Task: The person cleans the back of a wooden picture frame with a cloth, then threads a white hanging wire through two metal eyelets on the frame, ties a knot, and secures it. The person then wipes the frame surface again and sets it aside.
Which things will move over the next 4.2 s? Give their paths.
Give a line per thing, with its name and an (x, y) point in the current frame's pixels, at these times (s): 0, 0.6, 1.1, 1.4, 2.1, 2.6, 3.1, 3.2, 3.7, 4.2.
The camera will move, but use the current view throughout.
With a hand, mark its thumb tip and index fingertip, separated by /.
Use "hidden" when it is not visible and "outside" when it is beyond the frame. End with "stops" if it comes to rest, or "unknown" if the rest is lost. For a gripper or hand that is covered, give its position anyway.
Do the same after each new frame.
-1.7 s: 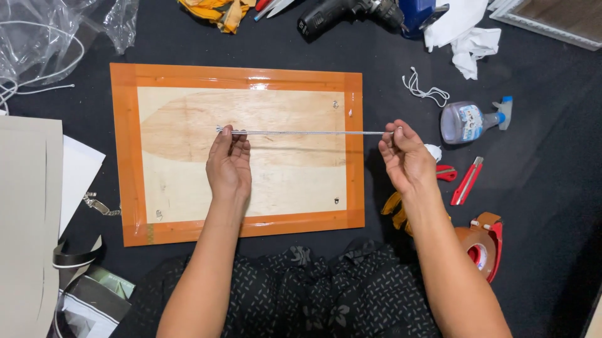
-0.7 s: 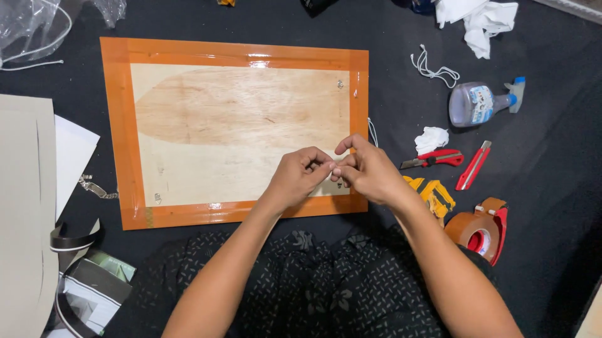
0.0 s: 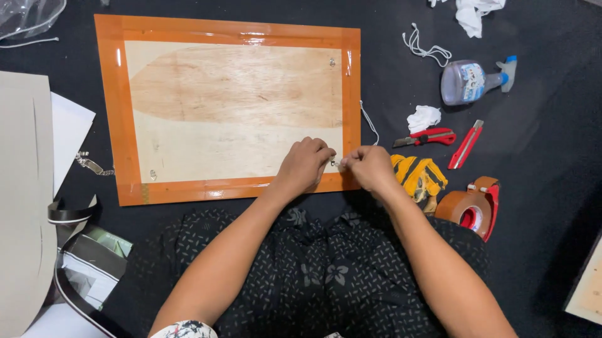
white hanging cord: (373, 131) (371, 143) (372, 142) (365, 145) (332, 160) (328, 152) (344, 163) (340, 162) (340, 153) (342, 140)
left hand: (326, 158)/(331, 156) (328, 160)/(331, 160) (329, 159)/(329, 162) (318, 150)/(324, 149) (321, 148)/(320, 143) (318, 136)/(307, 136) (340, 168)/(341, 159) (338, 169)/(337, 164) (332, 151)/(336, 149) (332, 145)/(336, 144)
right hand: (344, 162)/(344, 164) (337, 167)/(335, 171) (337, 164)/(337, 165) (339, 169)/(341, 172) (342, 169)/(342, 177) (341, 166)/(341, 174) (339, 152)/(343, 166) (339, 158)/(340, 167) (352, 151)/(341, 141) (335, 149)/(342, 136)

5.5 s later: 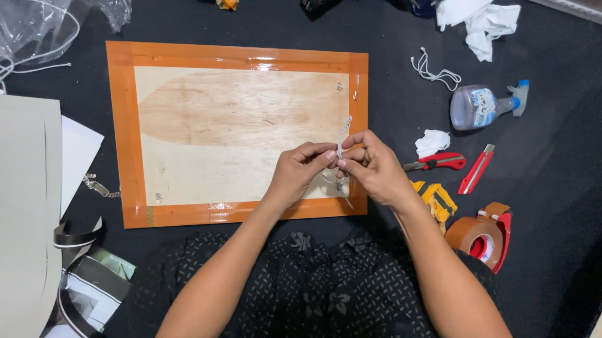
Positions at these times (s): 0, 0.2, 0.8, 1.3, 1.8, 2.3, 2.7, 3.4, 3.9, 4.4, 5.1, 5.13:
white hanging cord: (340, 150) (332, 155) (326, 160) (333, 183) (383, 223) (335, 313) (328, 274) (337, 181) (325, 175) (321, 173) stops
wooden picture frame with orange taped border: (244, 134) (244, 134) (244, 134) (244, 134) (249, 148) (238, 273) (246, 234) (249, 160) (252, 155) stops
left hand: (335, 154)/(336, 146) (332, 148)/(330, 140) (332, 153)/(331, 150) (343, 210)/(349, 216) (429, 317)/(430, 327) (333, 296)/(336, 300) (282, 223)/(294, 229) (332, 141)/(327, 122) (351, 119)/(343, 115) (336, 114)/(343, 106) (330, 121)/(338, 112) (330, 121)/(338, 112)
right hand: (340, 165)/(343, 146) (332, 171)/(331, 160) (328, 169)/(327, 168) (351, 186)/(345, 183) (341, 190)/(345, 185) (323, 148)/(311, 137) (291, 222)/(280, 213) (373, 128)/(367, 128) (349, 131)/(345, 131) (350, 141)/(345, 140) (350, 133)/(342, 134) (349, 133)/(342, 134)

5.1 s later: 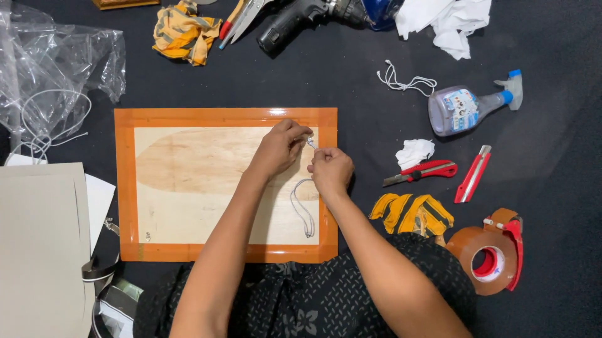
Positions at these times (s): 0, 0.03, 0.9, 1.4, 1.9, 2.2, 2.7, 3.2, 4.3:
white hanging cord: (295, 192) (295, 192) (305, 185) (311, 195) (308, 199) (305, 194) stops
left hand: (302, 144)/(309, 134) (302, 144)/(310, 134) (288, 141)/(286, 142) (258, 224)/(234, 198) (185, 205)/(130, 211) (180, 147)/(125, 146) (176, 131)/(122, 116) (221, 130)/(170, 112) (333, 258)/(288, 202)
right hand: (319, 153)/(314, 155) (318, 153)/(314, 155) (330, 129)/(331, 136) (314, 167)/(311, 175) (312, 170)/(310, 181) (308, 168)/(310, 181) (310, 165)/(313, 181) (314, 163)/(317, 178) (313, 178)/(312, 182)

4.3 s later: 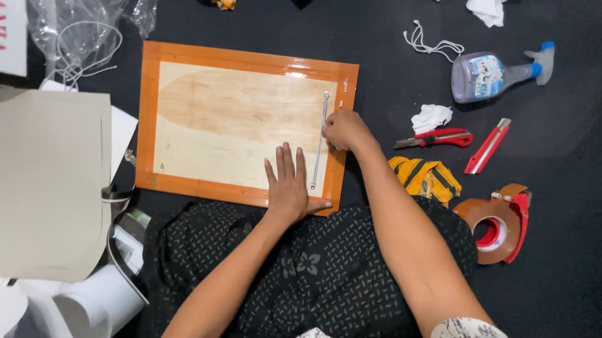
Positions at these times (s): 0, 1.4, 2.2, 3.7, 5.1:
left hand: (335, 207)/(299, 150) (233, 159)/(210, 145) (318, 188)/(310, 185) (325, 118)/(327, 116) (332, 122)/(331, 126)
right hand: (325, 130)/(324, 135) (327, 135)/(331, 137) (330, 132)/(328, 130) (338, 131)/(333, 137) (358, 122)/(356, 128)

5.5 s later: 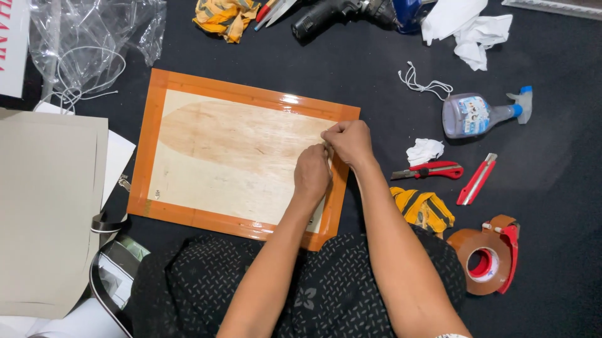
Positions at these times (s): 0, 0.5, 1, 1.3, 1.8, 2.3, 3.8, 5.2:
white hanging cord: (328, 155) (317, 148) (322, 155) (320, 164) (317, 177) (317, 177) (326, 151) (320, 172)
right hand: (330, 135)/(325, 137) (312, 137)/(312, 137) (314, 141)/(315, 140) (308, 148)/(308, 146) (326, 165)/(326, 157) (326, 156)/(321, 150) (326, 142)/(328, 144) (333, 157)/(329, 145)

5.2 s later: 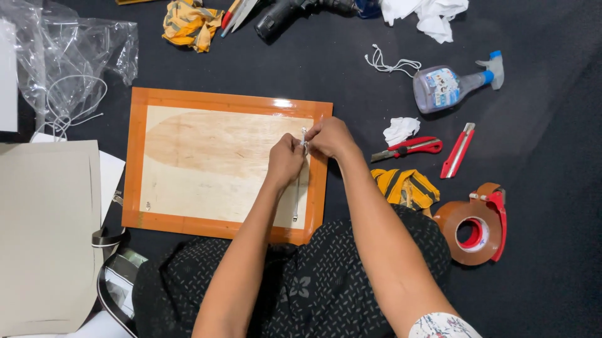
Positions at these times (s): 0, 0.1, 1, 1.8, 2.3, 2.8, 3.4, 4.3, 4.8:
white hanging cord: (301, 164) (300, 164) (299, 167) (303, 144) (303, 143) (299, 142) (306, 142) (304, 171) (303, 170)
right hand: (311, 147)/(306, 137) (307, 149)/(304, 138) (307, 140)/(306, 143) (301, 132)/(303, 136) (303, 135)/(304, 130) (300, 137)/(301, 133) (308, 138)/(310, 135) (305, 138)/(306, 134) (302, 145)/(308, 138)

